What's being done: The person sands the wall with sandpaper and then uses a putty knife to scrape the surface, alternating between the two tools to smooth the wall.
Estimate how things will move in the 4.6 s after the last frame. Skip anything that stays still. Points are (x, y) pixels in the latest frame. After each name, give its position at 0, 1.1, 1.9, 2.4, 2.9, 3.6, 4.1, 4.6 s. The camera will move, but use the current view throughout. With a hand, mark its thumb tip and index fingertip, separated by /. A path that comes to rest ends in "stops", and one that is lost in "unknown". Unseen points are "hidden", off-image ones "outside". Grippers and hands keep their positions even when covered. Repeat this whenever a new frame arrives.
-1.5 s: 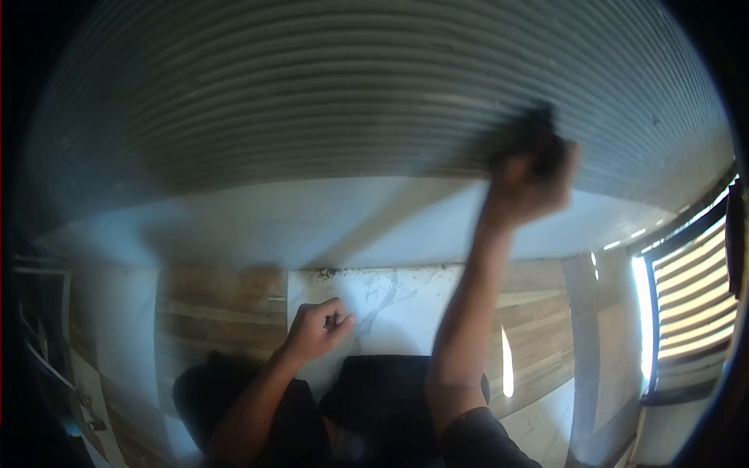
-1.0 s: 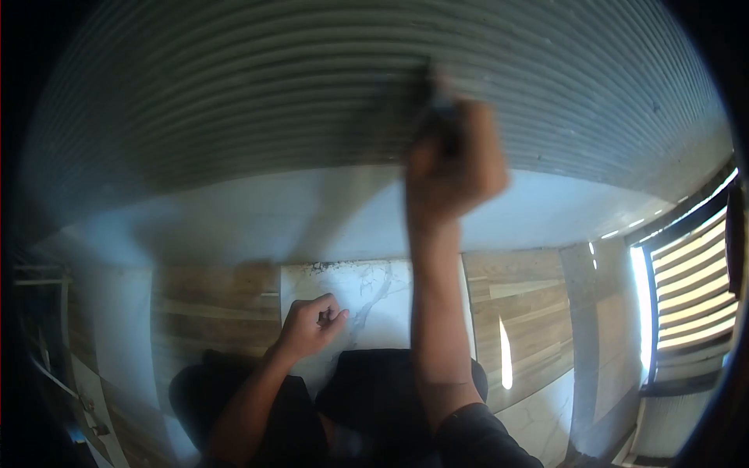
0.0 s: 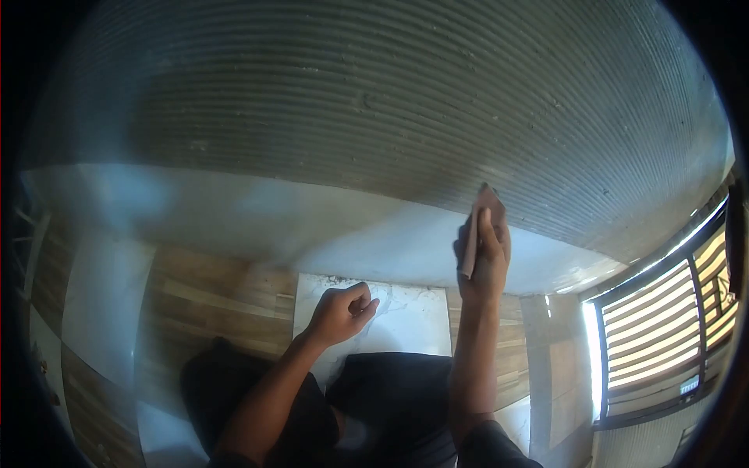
folded red-brown and blue sandpaper: (482, 216) (504, 245) (374, 261) (367, 276) (278, 227) (162, 212) (164, 196) (179, 194)
left hand: (376, 303)/(360, 309) (376, 306)/(362, 309) (346, 265)/(352, 256) (361, 289)/(361, 264) (267, 233)/(258, 221) (168, 208)/(169, 207) (172, 202)/(172, 198) (190, 203)/(191, 201)
right hand: (491, 213)/(481, 211) (511, 243)/(511, 242) (385, 253)/(398, 247) (374, 276)/(378, 272) (359, 263)/(356, 256) (361, 265)/(357, 261) (363, 262)/(358, 260) (372, 247)/(368, 253)

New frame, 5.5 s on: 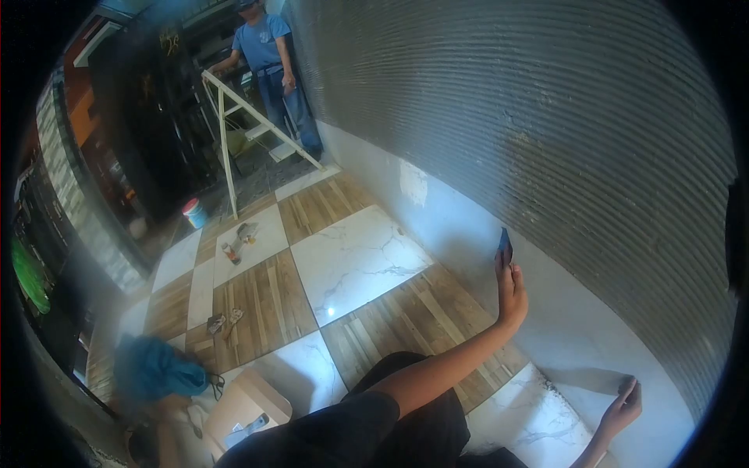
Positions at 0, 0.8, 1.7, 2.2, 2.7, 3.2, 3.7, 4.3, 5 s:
folded red-brown and blue sandpaper: (504, 248) hidden (510, 250) (509, 250) (509, 250) (509, 245) (512, 244) (501, 228) (486, 225)

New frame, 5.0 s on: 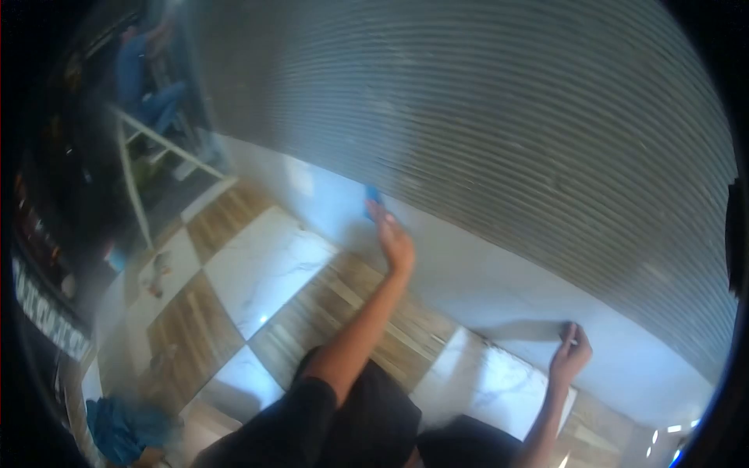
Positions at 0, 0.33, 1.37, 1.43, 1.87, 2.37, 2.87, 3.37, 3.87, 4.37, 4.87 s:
folded red-brown and blue sandpaper: (373, 202) (374, 207) (378, 198) (362, 210) (381, 214) (408, 208) hidden hidden hidden hidden (529, 324)
left hand: (398, 221)/(384, 206) (401, 224)/(381, 206) (402, 214)/(381, 196) (382, 215)/(363, 203) (412, 227)/(395, 206) (416, 227)/(401, 205) (393, 244)/(383, 228) unknown

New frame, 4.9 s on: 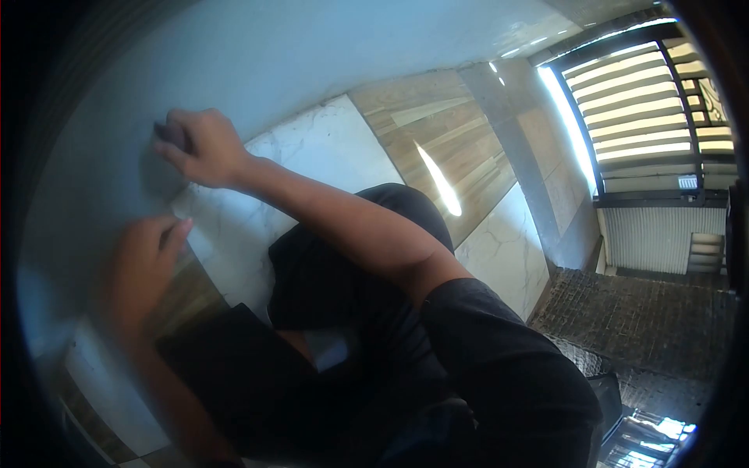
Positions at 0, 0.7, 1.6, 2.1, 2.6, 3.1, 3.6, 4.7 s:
folded red-brown and blue sandpaper: (170, 135) (192, 194) hidden hidden (211, 207) (203, 210) (191, 215) hidden
left hand: (186, 219)/(175, 231) (343, 253)/(342, 234) (341, 354)/(330, 319) (334, 407)/(309, 369) outside/(561, 443) (452, 331)/(457, 248) (423, 289)/(440, 203) (343, 234)/(350, 187)
right hand: (160, 151)/(178, 144) (187, 207)/(193, 193) (250, 335)/(249, 330) (229, 388)/(226, 385) (211, 223)/(214, 212) (205, 224)/(207, 212) (193, 232)/(197, 218) (183, 185)/(185, 186)

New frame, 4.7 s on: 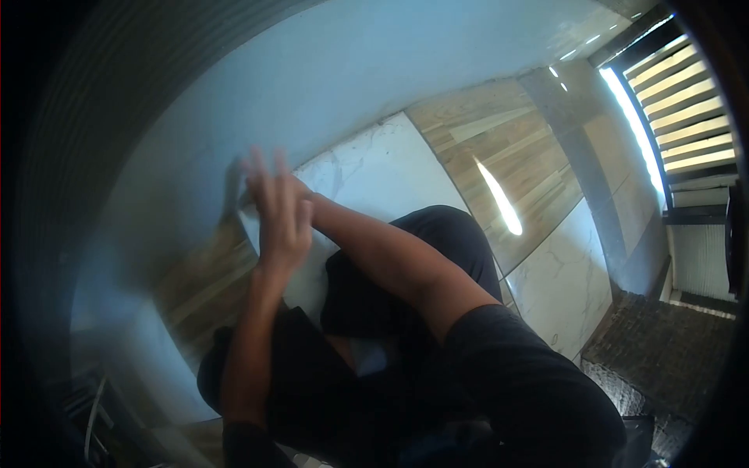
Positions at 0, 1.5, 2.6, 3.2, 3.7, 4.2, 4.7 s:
folded red-brown and blue sandpaper: hidden (263, 220) (248, 252) (349, 30) (305, 46) (190, 266) (111, 304)
left hand: (386, 254)/(395, 210) (639, 392)/(638, 361) (592, 266)/(591, 253) (148, 251)/(153, 245) (181, 259)/(192, 261) (198, 278)/(186, 233) (108, 312)/(112, 298)
right hand: (248, 199)/(251, 199) (272, 228)/(273, 226) (262, 259)/(262, 255) (355, 14)/(362, 21) (309, 58)/(321, 38) (197, 265)/(199, 253) (289, 214)/(286, 206)

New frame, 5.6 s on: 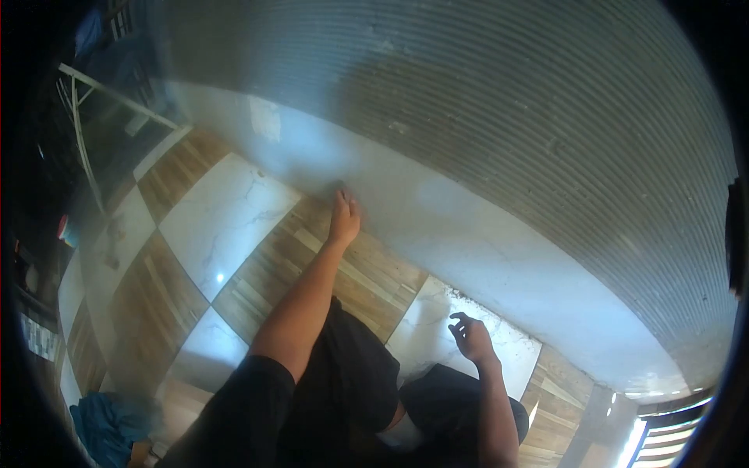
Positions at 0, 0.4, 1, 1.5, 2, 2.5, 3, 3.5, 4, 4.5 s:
folded red-brown and blue sandpaper: (344, 194) (334, 162) (356, 164) (429, 202) (388, 171) hidden hidden hidden (411, 194) (346, 159)
left hand: (353, 200)/(343, 189) (345, 169)/(332, 152) (358, 165)/(357, 153) (426, 207)/(420, 200) (381, 180)/(379, 169) (362, 171)/(351, 160) (353, 165)/(349, 159) (371, 174)/(366, 161) (406, 205)/(405, 195) (363, 175)/(362, 169)
right hand: (452, 327)/(453, 318) (457, 325)/(460, 317) (455, 321)/(457, 316) (464, 319)/(465, 316) (462, 318)/(464, 318) (458, 318)/(460, 321) (455, 318)/(458, 323) (453, 317)/(455, 319) (458, 316)/(460, 316) (457, 325)/(459, 326)

